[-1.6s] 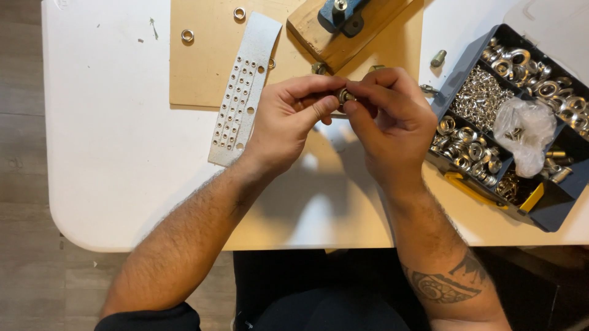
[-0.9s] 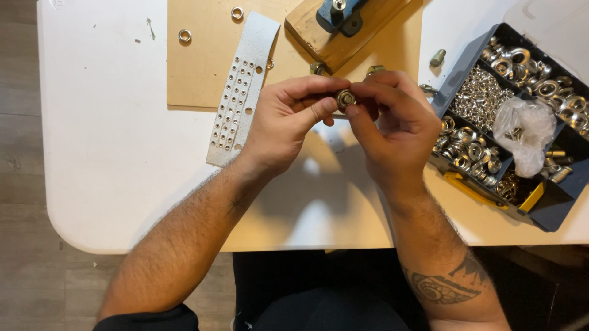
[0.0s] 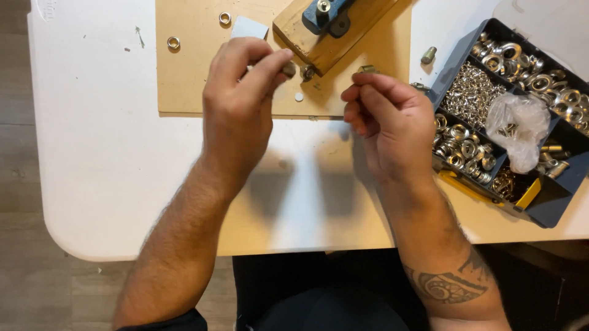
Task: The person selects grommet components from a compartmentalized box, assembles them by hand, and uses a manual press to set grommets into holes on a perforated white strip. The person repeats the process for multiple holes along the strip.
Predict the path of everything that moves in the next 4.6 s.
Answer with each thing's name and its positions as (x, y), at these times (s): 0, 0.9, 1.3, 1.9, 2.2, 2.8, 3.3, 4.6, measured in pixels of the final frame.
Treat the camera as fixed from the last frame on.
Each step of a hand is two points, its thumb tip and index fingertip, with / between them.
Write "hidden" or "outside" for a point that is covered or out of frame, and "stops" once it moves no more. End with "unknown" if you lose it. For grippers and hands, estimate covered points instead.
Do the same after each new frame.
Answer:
round dull metal die: (307, 73) (312, 73) (238, 34) (266, 56) (277, 62) (274, 58) (286, 71) (269, 53)
short shiny steel die: (323, 8) (323, 8) (323, 8) (323, 8) (323, 8) (323, 8) (323, 8) (341, 91)
thin metal washer ring: hidden (321, 113) (322, 88) stops
left hand: (284, 64)/(286, 53) (312, 79)/(305, 67) (245, 40)/(238, 23) (271, 60)/(269, 37) (282, 71)/(281, 43) (272, 58)/(281, 50) (297, 81)/(282, 46) (272, 63)/(268, 35)
right hand: (359, 90)/(353, 80) (328, 106)/(319, 100) (331, 99)/(327, 92) (330, 96)/(332, 94) (326, 95)/(329, 94) (326, 94)/(330, 95) (330, 89)/(336, 78) (341, 94)/(344, 91)

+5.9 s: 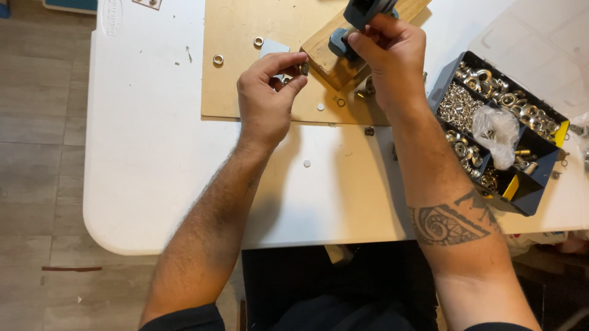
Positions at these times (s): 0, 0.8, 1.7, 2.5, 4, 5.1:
round dull metal die: (303, 68) (346, 113) hidden hidden hidden hidden
small metal die adapter: hidden hidden hidden (570, 155) (377, 71) hidden
left hand: (307, 76)/(307, 54) (353, 119)/(350, 105) (541, 180)/(547, 173) (532, 174)/(537, 169) (346, 60)/(348, 51) (338, 78)/(330, 37)
right hand: (350, 35)/(354, 24) (396, 211)/(392, 197) (555, 160)/(563, 154) (563, 156)/(579, 156) (376, 79)/(382, 66) (353, 36)/(360, 52)

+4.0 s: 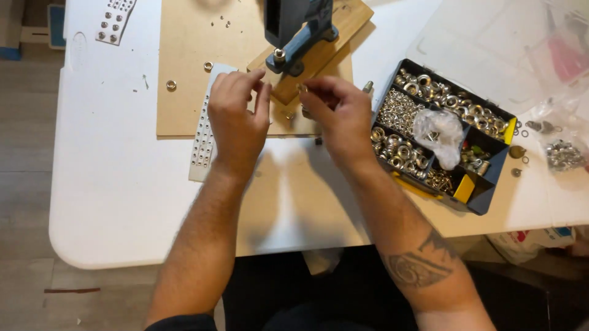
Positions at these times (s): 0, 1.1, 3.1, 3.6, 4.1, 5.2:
left hand: (269, 82)/(269, 74) (277, 97)/(260, 62) (249, 86)/(241, 111) (239, 89)/(235, 93) (186, 68)/(178, 56) (210, 98)/(199, 92)
right hand: (302, 96)/(307, 84) (280, 59)/(289, 73) unknown

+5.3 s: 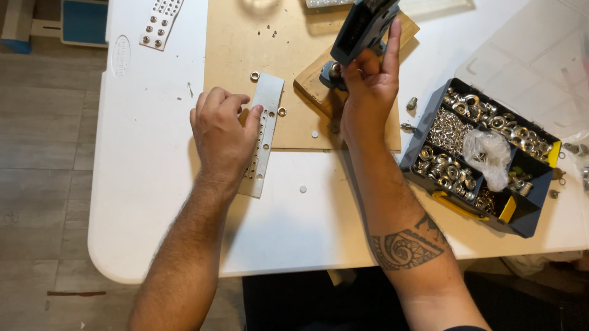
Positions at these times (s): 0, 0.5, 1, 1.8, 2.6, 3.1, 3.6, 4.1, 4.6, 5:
thin metal washer ring: hidden (334, 129) (334, 129) (335, 140) (343, 68) (339, 67) (338, 93) (310, 130) (304, 129) (288, 121)
left hand: (257, 108)/(247, 101) (251, 105)/(247, 104) (250, 105)/(248, 105) (256, 107)/(247, 101) (253, 107)/(247, 100) (255, 108)/(248, 100) (261, 109)/(249, 105) (272, 120)/(254, 96) (262, 108)/(255, 108) (267, 110)/(262, 106)
right hand: (346, 62)/(401, 29) (338, 65)/(401, 24) (340, 63)/(405, 26) (337, 146)/(340, 142) (347, 72)/(349, 69) (343, 67)/(355, 73) (345, 95)/(349, 91) (312, 127)/(312, 124) (307, 125)/(303, 124) (288, 118)/(290, 108)

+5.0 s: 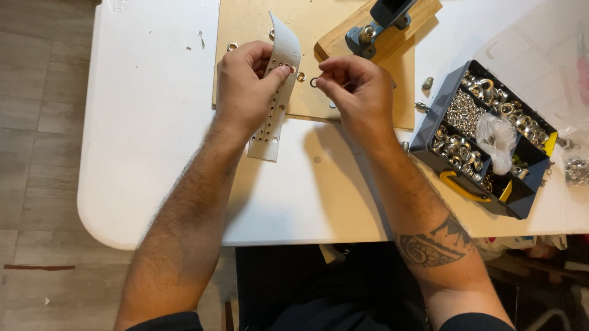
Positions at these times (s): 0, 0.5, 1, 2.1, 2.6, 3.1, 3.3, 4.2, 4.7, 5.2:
white perforated strip: (279, 92) (274, 91) (275, 91) (294, 90) (298, 92) (300, 92) (303, 96) (360, 74) (363, 62) (359, 64)
thin metal washer ring: (314, 83) hidden hidden hidden hidden (327, 98) stops
silver grommet eyelet: (301, 76) (301, 76) (308, 70) (310, 80) (312, 79) (313, 79) (317, 81) (364, 48) (371, 32) (371, 33)
left hand: (291, 69)/(287, 63) (283, 64)/(280, 54) (287, 66)/(283, 53) (305, 74)/(306, 63) (313, 76)/(311, 65) (315, 76)/(311, 67) (318, 79)/(313, 64) (356, 47)/(341, 8) (356, 29)/(344, 33) (371, 30)/(354, 14)
right hand: (314, 80)/(318, 69) (314, 77)/(312, 71) (304, 69)/(306, 65) (310, 83)/(315, 77) (314, 80)/(319, 71) (318, 78)/(324, 69) (323, 74)/(330, 68) (369, 52)/(380, 46) (378, 33)/(392, 28) (376, 35)/(392, 27)

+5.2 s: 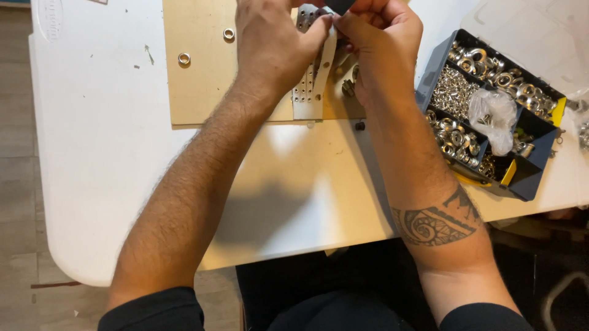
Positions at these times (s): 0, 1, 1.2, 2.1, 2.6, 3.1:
thin metal washer ring: (290, 103) (290, 103) (290, 106) (287, 124) (362, 22) (329, 19)
left hand: (333, 15)/outside (341, 21)/(326, 11) (342, 21)/(327, 12) (346, 20)/(317, 13) (346, 24)/(314, 9) (344, 26)/(329, 10)
right hand: (340, 21)/(354, 10) (299, 108)/(307, 106) (286, 114)/(303, 111) (289, 118)/(299, 118) (363, 25)/(360, 29) (344, 13)/(350, 28)

